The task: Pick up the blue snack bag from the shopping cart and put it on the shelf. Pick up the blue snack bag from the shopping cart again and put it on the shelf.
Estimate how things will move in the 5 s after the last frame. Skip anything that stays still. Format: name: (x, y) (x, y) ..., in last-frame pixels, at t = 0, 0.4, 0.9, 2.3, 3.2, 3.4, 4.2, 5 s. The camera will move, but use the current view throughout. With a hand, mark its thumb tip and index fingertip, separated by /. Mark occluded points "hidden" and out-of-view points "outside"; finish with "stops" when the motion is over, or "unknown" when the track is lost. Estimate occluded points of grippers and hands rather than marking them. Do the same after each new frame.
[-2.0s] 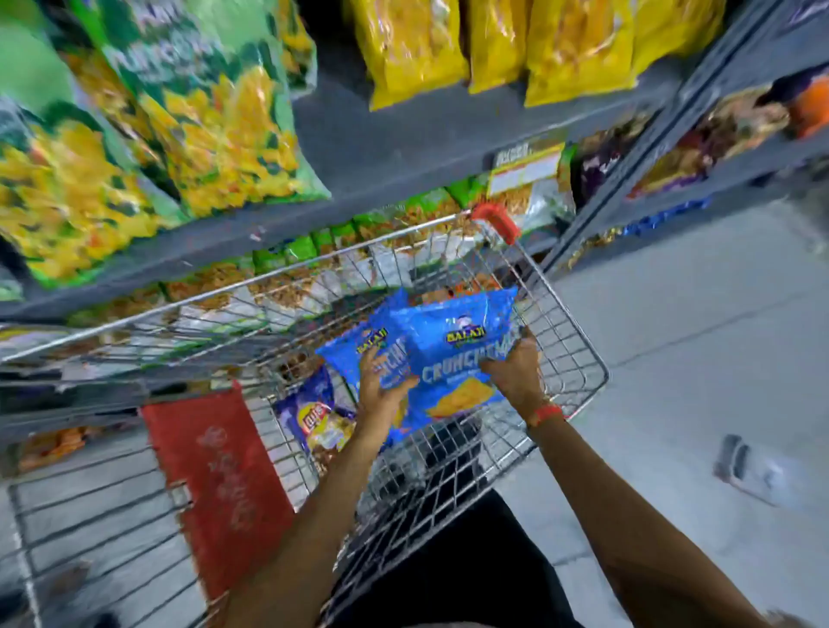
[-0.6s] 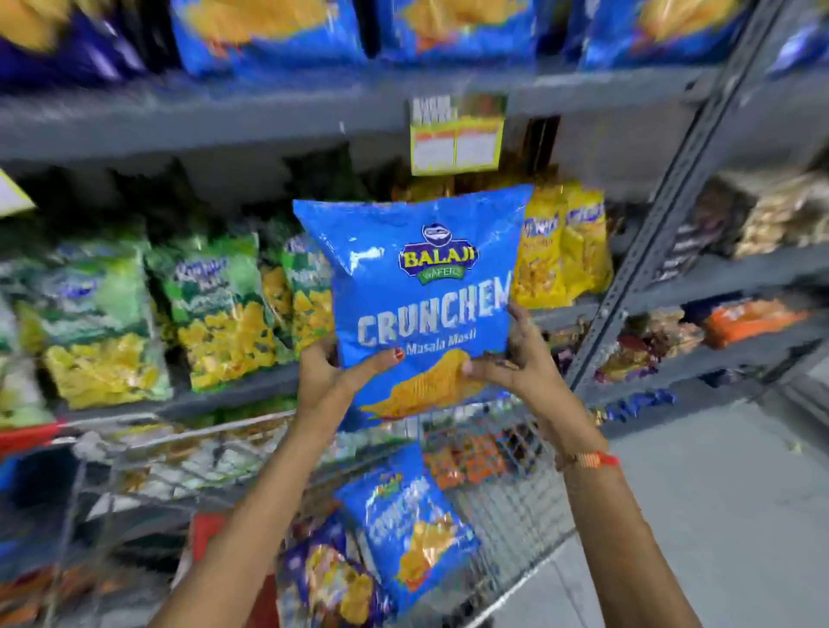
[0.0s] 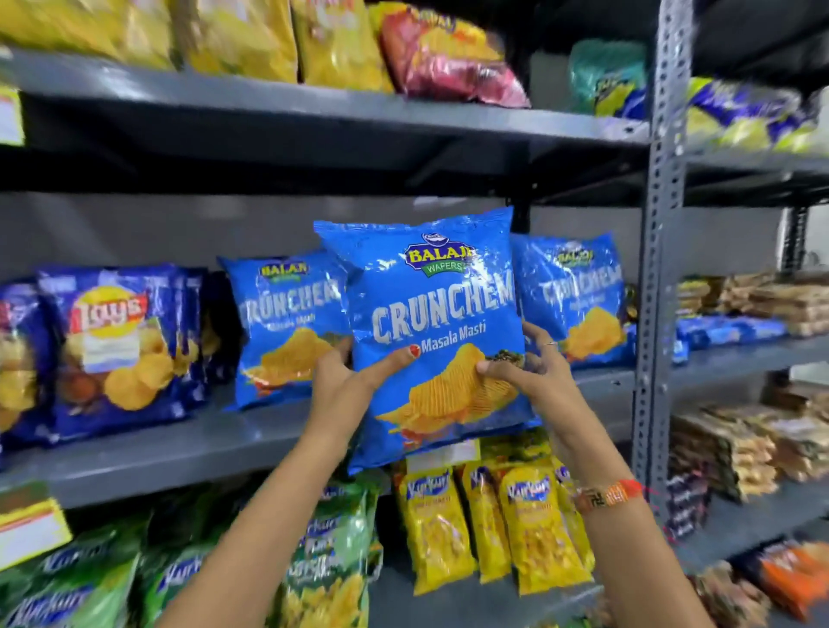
blue Balaji Crunchem snack bag: (433, 337) (440, 294) (437, 317) hidden hidden (455, 321) stops
blue Balaji Crunchem snack bag: hidden hidden hidden outside outside (347, 558) (298, 315) (320, 330)
left hand: (412, 354)/(401, 335) (429, 298)/(412, 288) (411, 319)/(366, 302) outside outside outside/(282, 617) (265, 340)/(230, 314) (224, 591)/(214, 570)
right hand: (480, 371)/(499, 323) (472, 315)/(489, 296) (487, 343)/(511, 318) outside outside outside/(405, 565) (315, 344)/(350, 315) (316, 552)/(342, 504)

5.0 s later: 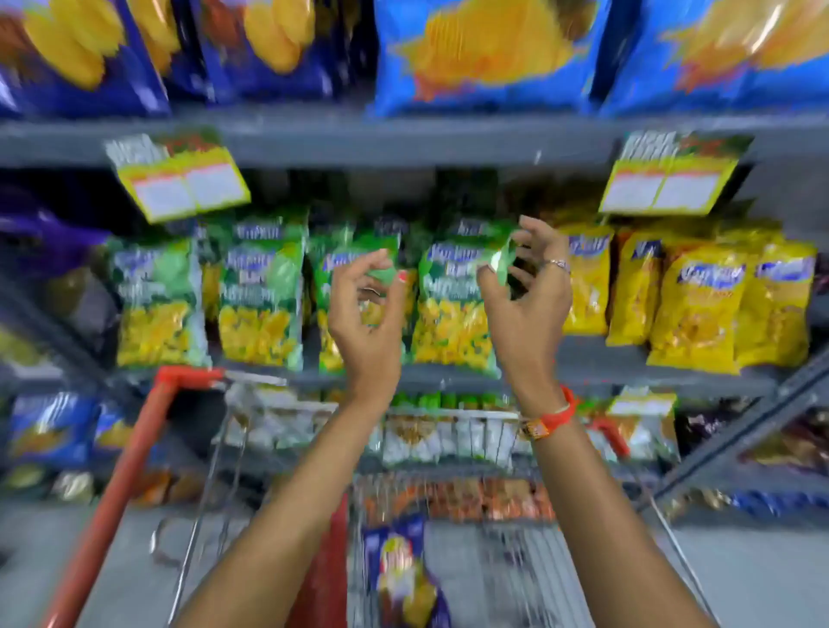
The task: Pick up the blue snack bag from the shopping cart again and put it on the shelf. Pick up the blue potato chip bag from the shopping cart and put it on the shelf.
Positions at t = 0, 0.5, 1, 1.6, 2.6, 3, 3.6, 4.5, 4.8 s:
dark blue Lay's potato chip bag: (402, 574) (402, 574) (403, 577) (437, 529) (231, 30) outside outside outside outside

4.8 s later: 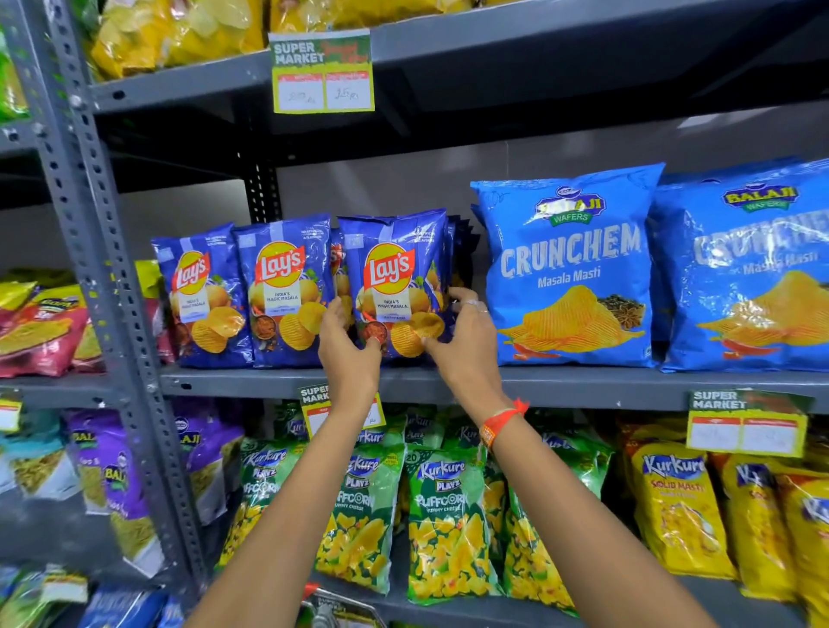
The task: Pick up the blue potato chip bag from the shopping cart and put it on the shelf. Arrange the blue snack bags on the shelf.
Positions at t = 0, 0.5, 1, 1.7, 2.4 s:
blue Balaji Crunchem snack bag: (756, 272) (756, 272) (756, 272) (744, 269) (738, 257)
blue Balaji Crunchem snack bag: (570, 269) (566, 267) (550, 267) stops
left hand: (378, 334)/(341, 298) (555, 335)/(498, 276) (528, 346)/(478, 295) (770, 329)/(686, 271) (737, 349)/(677, 299)
right hand: (423, 336)/(449, 290) (605, 323)/(663, 271) (595, 344)/(635, 290) (806, 314)/outside (822, 324)/outside

